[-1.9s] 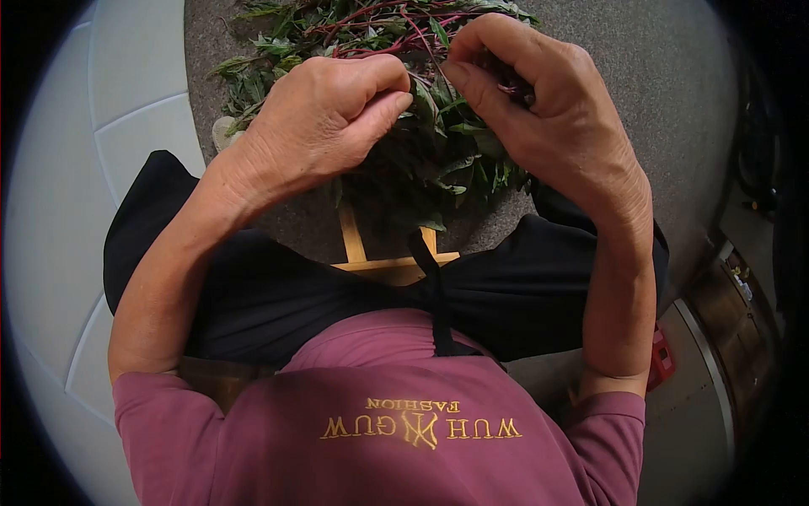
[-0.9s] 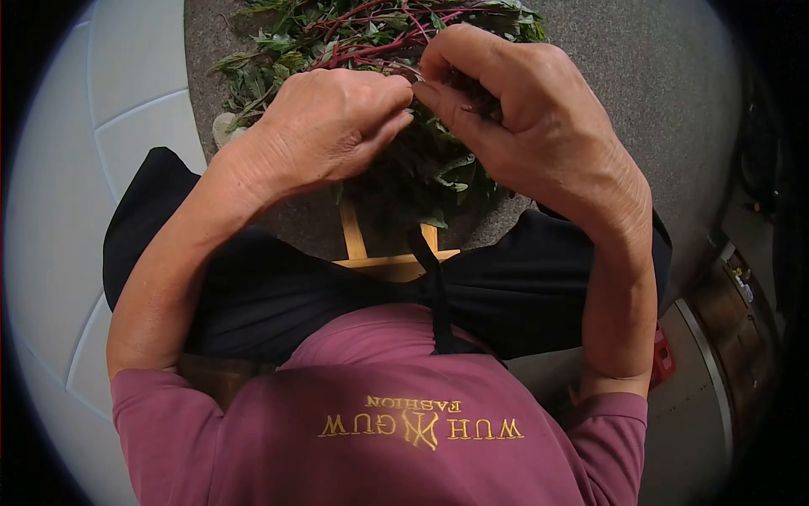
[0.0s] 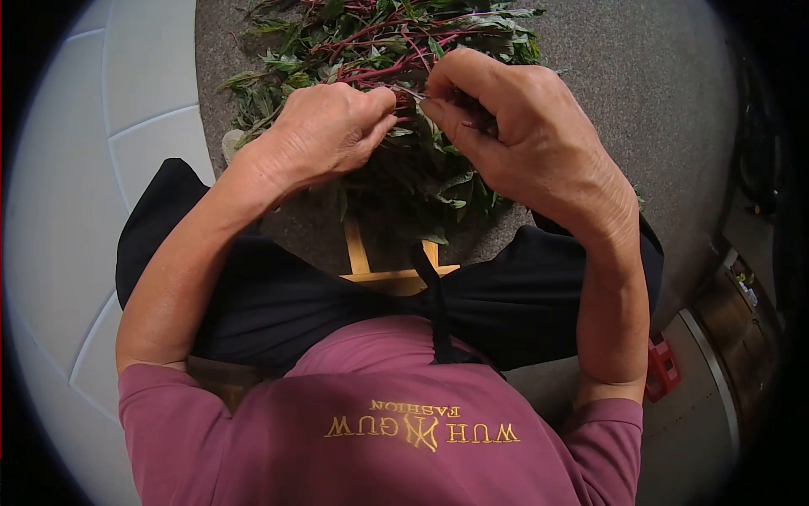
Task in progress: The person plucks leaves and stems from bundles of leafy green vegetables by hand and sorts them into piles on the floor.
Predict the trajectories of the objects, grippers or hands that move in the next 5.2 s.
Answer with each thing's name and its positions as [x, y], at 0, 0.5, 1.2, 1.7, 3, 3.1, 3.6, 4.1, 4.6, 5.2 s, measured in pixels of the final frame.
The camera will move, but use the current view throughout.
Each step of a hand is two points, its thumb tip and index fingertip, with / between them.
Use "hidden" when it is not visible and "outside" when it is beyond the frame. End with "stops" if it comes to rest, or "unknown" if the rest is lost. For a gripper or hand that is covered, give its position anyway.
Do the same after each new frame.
bunch of plucked green leaves: [450, 147] [442, 149] [443, 151] [437, 148] [427, 146] [429, 147] [431, 153] [424, 150] [421, 153] [421, 158]
left hand: [391, 119]/[377, 112] [384, 120]/[367, 114] [364, 63]/[355, 58] [386, 57]/[384, 47] [395, 103]/[386, 91] [399, 104]/[388, 93] [400, 120]/[391, 108] [395, 120]/[389, 108] [392, 130]/[374, 119] [385, 135]/[372, 124]

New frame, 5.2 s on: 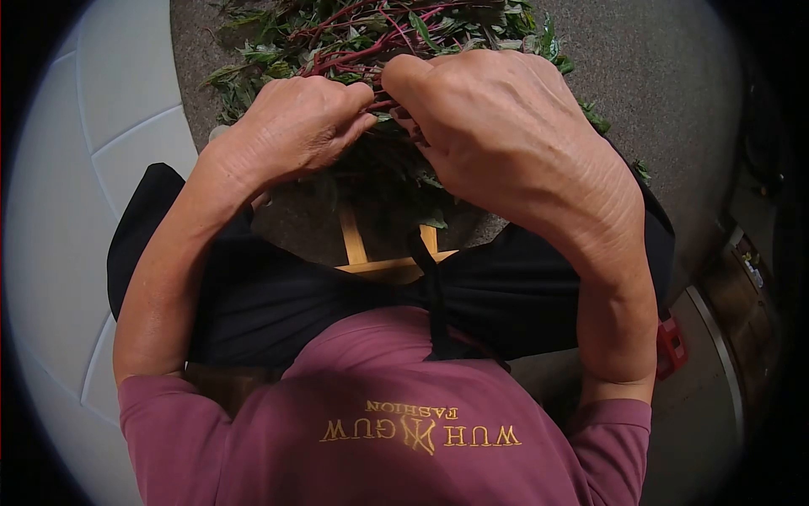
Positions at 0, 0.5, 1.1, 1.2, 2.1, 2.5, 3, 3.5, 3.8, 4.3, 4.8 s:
bunch of plucked green leaves: [404, 142] [396, 143] [398, 151] [398, 146] [486, 56] [506, 42] [508, 31] [444, 23] outside outside [475, 45]
left hand: [364, 119]/[350, 109] [359, 126]/[344, 113] [353, 140]/[337, 129] [350, 133]/[335, 122] [305, 69]/[281, 67] [332, 39]/[328, 37] [365, 65]/[361, 28] [282, 53]/[289, 42] [250, 13]/[264, 7] [250, 6]/[251, 43] [289, 12]/outside
right hand: [417, 110]/[434, 102] [408, 107]/[418, 100] [417, 116]/[428, 109] [414, 105]/[427, 98] outside outside unknown

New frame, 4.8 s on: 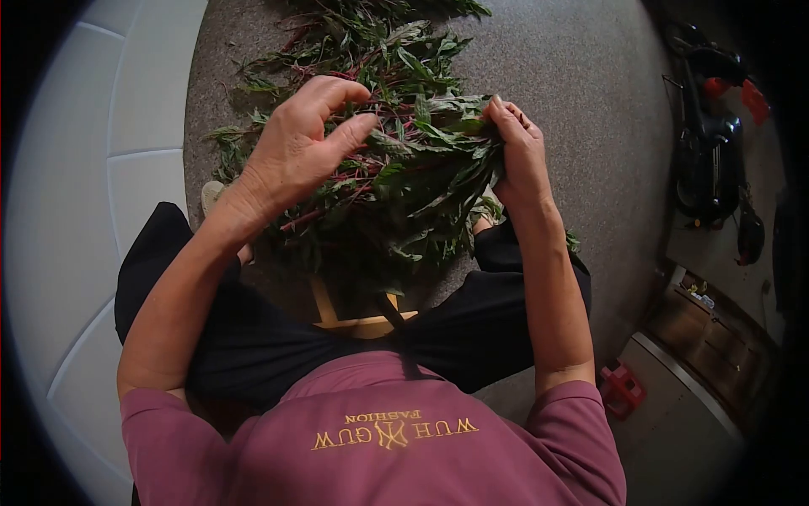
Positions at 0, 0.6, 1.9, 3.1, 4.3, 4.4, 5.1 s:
bunch of plucked green leaves: [453, 158] [428, 190] [472, 254] [595, 158] [559, 275] [556, 262] [556, 262]
left hand: [369, 125]/[364, 99] [398, 168]/[407, 167] [423, 158]/[443, 196] [325, 152]/[313, 150] [369, 206]/[366, 202] [371, 204]/[368, 200] [322, 156]/[323, 151]
right hand: [498, 99]/[486, 111] [483, 114]/[468, 128] [546, 140]/[531, 162] [674, 170]/[667, 177] [542, 280]/[563, 279] [541, 278]/[563, 279] [568, 278]/[577, 268]

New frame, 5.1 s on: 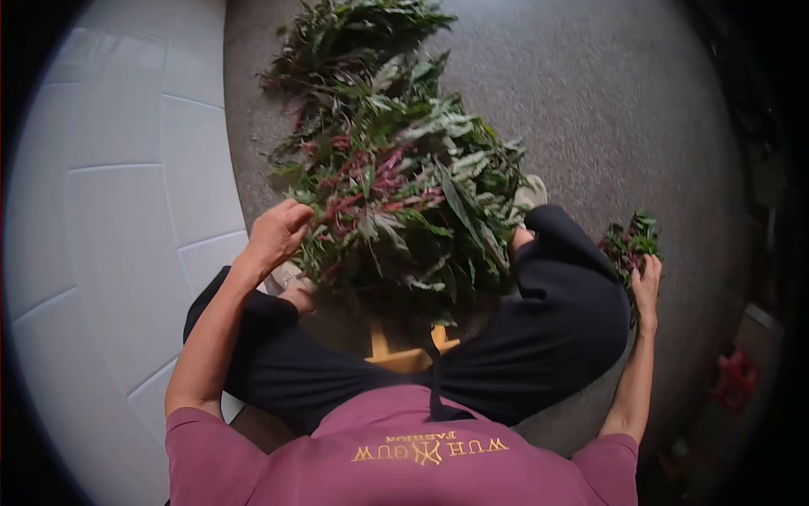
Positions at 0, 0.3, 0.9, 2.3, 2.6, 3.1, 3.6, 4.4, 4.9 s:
red-stemmed leafy plant: hidden hidden [308, 120] [270, 72] [235, 99] [276, 144] [301, 146] [298, 154] [297, 153]
left hand: [306, 221]/[307, 217] [274, 175]/[272, 174] [267, 156]/[263, 154] [238, 94]/[240, 92] [226, 151]/[237, 151] [264, 192]/[277, 188] [278, 191]/[285, 191] [279, 198]/[291, 196] [280, 199]/[290, 198]
right hand: [637, 269]/[646, 254] [625, 219]/[626, 201] [376, 260]/[358, 228] [411, 212]/[393, 173] [419, 131]/[416, 104] [386, 78]/[384, 93] [377, 116]/[382, 125] [384, 134]/[387, 119] [400, 103]/[389, 98]

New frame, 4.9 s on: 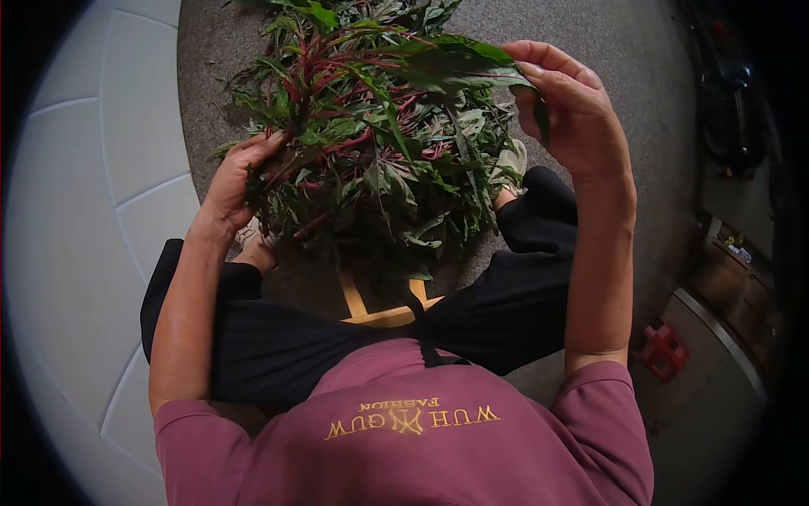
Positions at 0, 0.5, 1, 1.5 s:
red-stemmed leafy plant: [331, 76] [338, 85] [372, 116] [384, 137]
left hand: [275, 135]/[287, 135] [286, 138]/[297, 142] [309, 140]/[321, 151] [332, 146]/[340, 161]
right hand: [533, 68]/[508, 51] [508, 65]/[502, 62] [474, 82]/[465, 78] [430, 121]/[428, 114]

